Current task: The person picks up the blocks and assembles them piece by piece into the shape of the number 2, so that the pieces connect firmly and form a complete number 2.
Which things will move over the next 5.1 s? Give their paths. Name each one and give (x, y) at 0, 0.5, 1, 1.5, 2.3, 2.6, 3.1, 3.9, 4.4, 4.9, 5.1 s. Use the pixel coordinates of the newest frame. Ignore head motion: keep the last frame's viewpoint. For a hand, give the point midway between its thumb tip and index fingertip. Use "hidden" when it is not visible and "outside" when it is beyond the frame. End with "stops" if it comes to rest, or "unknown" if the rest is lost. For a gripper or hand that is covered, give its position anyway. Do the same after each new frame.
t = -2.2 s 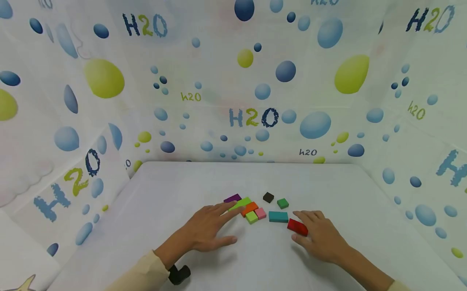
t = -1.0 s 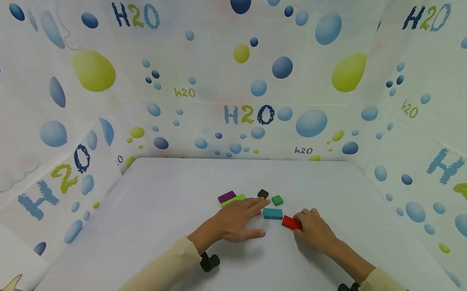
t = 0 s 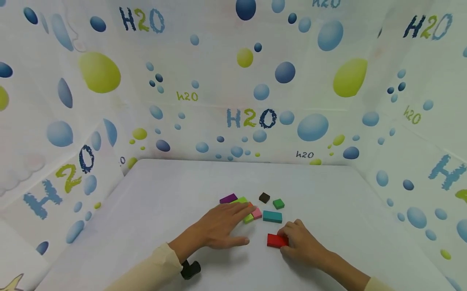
red rectangular block: (277, 241) (273, 255) (271, 260) stops
long lime green block: (239, 201) (239, 201) (239, 201) (239, 201) (239, 201) (239, 201) (239, 201) (234, 206) (234, 207) stops
left hand: (247, 223) (235, 228) (224, 232) unknown
right hand: (273, 244) (268, 258) (266, 263) (266, 265) (255, 251) (248, 233) (238, 207) (232, 205) stops

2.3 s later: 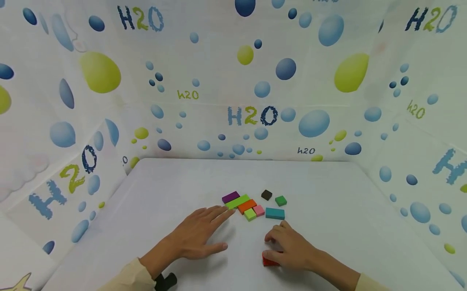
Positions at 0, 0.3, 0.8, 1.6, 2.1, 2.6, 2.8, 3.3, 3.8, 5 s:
long lime green block: (238, 201) (238, 201) (238, 201) (237, 204) (236, 205) (234, 206) (233, 205) (234, 208) (243, 213) (244, 250)
left hand: (226, 226) (224, 221) (222, 212) (223, 210) (222, 211) (223, 213) (222, 213) (217, 215) (223, 224) (231, 235)
right hand: (258, 248) (250, 231) (241, 205) (234, 203) (236, 204) (236, 206) (235, 205) (236, 206) (245, 214) (247, 252)

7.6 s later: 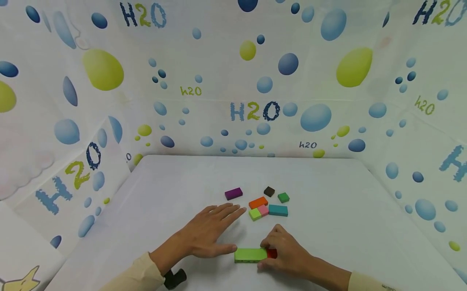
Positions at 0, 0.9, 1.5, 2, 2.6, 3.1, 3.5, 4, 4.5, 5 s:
teal rectangular block: (278, 210) (278, 210) (278, 210) (281, 213) (281, 222) (273, 230) (264, 236) (257, 240) (254, 244) (254, 245)
left hand: (236, 227) (240, 215) (247, 212) (247, 214) (247, 221) (245, 228) unknown
right hand: (252, 255) (264, 217) (275, 210) (278, 212) (278, 221) (270, 228) (261, 232) (255, 238) (252, 241) (251, 242)

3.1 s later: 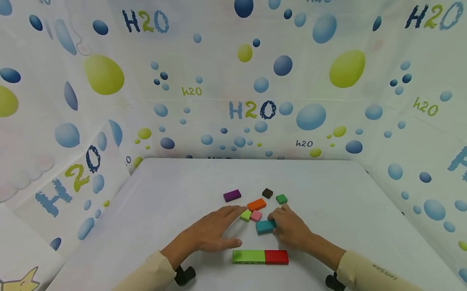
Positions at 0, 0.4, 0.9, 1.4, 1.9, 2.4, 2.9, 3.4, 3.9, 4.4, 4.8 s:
teal rectangular block: (266, 226) (256, 232) (250, 236) (248, 239) stops
right hand: (265, 225) (256, 229) (249, 234) (246, 237) (245, 237) (245, 237) (251, 231) (250, 218) (252, 209) stops

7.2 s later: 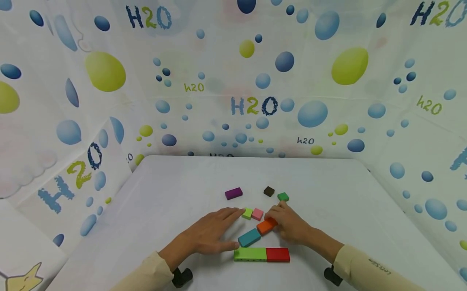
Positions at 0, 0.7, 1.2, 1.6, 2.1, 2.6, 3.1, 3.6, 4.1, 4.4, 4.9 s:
right hand: (264, 223) (262, 225) (261, 227) (262, 227) (262, 224) (272, 212) (280, 202) (280, 198) (279, 201) (280, 201) (277, 205)

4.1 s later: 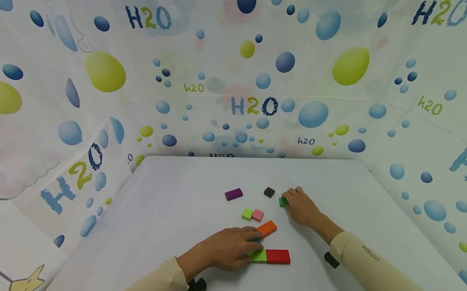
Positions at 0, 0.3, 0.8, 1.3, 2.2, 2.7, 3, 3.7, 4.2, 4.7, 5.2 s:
small dark green square block: (283, 202) (284, 202) (281, 206) (280, 209) (279, 217) stops
right hand: (279, 202) (280, 202) (277, 206) (274, 210) (273, 219) (272, 222) (272, 222) (272, 222) (276, 219) (275, 206) (269, 197)

